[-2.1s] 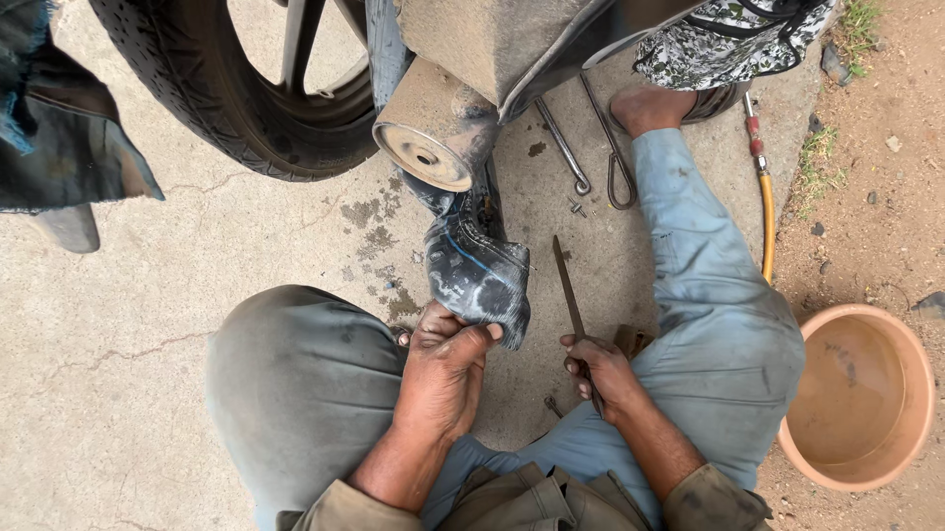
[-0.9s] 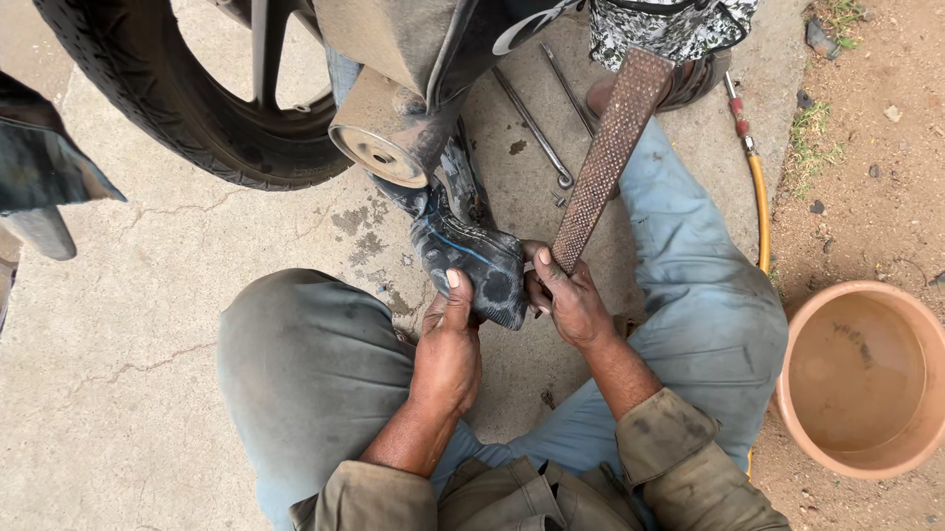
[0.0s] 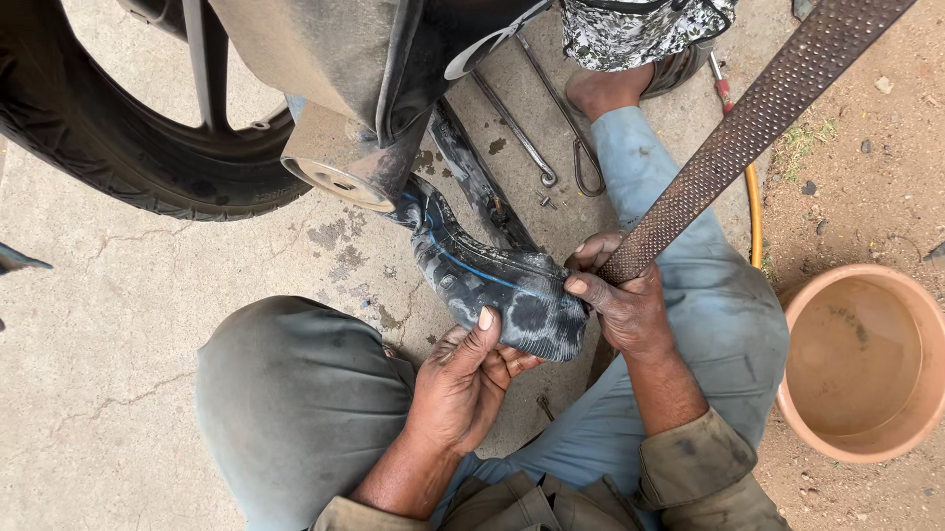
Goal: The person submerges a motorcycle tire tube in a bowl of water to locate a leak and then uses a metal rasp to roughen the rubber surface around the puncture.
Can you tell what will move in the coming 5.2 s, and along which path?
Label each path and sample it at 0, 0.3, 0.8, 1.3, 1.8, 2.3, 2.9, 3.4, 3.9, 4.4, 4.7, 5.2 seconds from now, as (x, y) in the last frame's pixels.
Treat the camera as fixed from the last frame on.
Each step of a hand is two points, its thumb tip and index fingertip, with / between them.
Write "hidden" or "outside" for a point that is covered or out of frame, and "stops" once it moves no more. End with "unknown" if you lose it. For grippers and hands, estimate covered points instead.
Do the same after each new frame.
black rubber inner tube with blue stripe: (480, 273) (475, 275) (471, 284) (470, 274) (471, 272) (464, 264) (465, 261) (473, 261) (465, 263) (459, 264) (446, 263) (450, 270)
long flat metal rasp: (731, 155) (670, 213) (592, 292) (571, 319) (590, 362) (590, 369) (588, 354) (603, 373) (610, 348) (601, 306) (554, 203) (559, 311)
left hand: (482, 314)/(512, 322) (505, 329)/(507, 316) (529, 340)/(517, 309) (547, 336)/(551, 317) (549, 328)/(550, 310) (542, 322)/(544, 306) (546, 320)/(541, 305) (551, 321)/(547, 317) (551, 324)/(549, 328) (542, 320)/(539, 325) (543, 330)/(541, 332) (531, 323)/(522, 325)
right hand: (573, 275)/(586, 252) (611, 312)/(616, 288) (618, 422)/(633, 362) (604, 439)/(613, 386) (618, 467)/(626, 418) (616, 466)/(624, 416) (623, 469)/(630, 415) (630, 484)/(640, 429) (645, 457)/(655, 406) (633, 428)/(643, 374) (581, 378)/(593, 321) (592, 432)/(601, 380)

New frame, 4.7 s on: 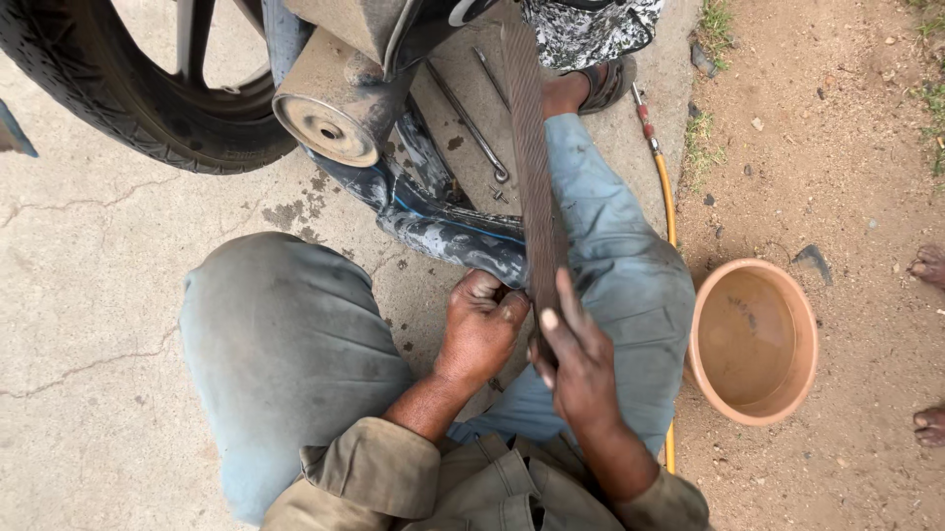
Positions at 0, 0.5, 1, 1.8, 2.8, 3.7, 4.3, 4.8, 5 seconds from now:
black rubber inner tube with blue stripe: (440, 229) (445, 233) (449, 233) (453, 235) (453, 234) (445, 236) (452, 236) stops
long flat metal rasp: (534, 184) (531, 286) (547, 314) (540, 179) (531, 237) (527, 263) (551, 347) (544, 328) (541, 195)
left hand: (524, 291)/(522, 292) (514, 283)/(507, 284) (520, 287)/(515, 283) (518, 292)/(515, 285) (512, 294)/(511, 291) (500, 287)/(491, 268) (505, 288)/(501, 273) (515, 296)/(513, 282) (521, 299)/(521, 283)
right hand: (556, 334)/(562, 291) (562, 390)/(567, 348) (580, 413)/(584, 372) (558, 324)/(565, 280) (550, 352)/(556, 312) (558, 362)/(561, 322) (590, 443)/(589, 403) (574, 425)/(575, 385) (554, 332)/(561, 292)

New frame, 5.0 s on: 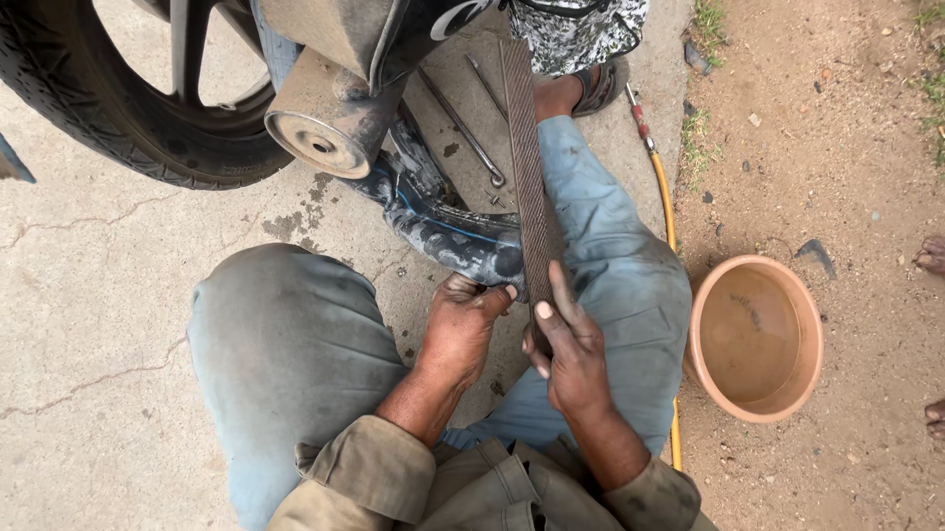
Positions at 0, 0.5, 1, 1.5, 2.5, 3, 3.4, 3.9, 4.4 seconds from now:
long flat metal rasp: (529, 184) (517, 206) (515, 254) (526, 284) (546, 315) (539, 295) (504, 196) (541, 322) (539, 272)
left hand: (512, 292)/(512, 275) (504, 288)/(504, 271) (501, 290)/(498, 271) (501, 288)/(496, 272) (497, 286)/(488, 270) (496, 295)/(488, 278) (496, 291)/(494, 271) (490, 287)/(482, 260) (499, 293)/(490, 265)
right hand: (547, 324)/(553, 282) (540, 333)/(543, 294) (545, 363)/(547, 322) (559, 387)/(558, 344) (579, 402)/(576, 359) (580, 387)/(578, 344) (536, 312)/(537, 270) (589, 412)/(581, 370) (575, 376)/(575, 334)

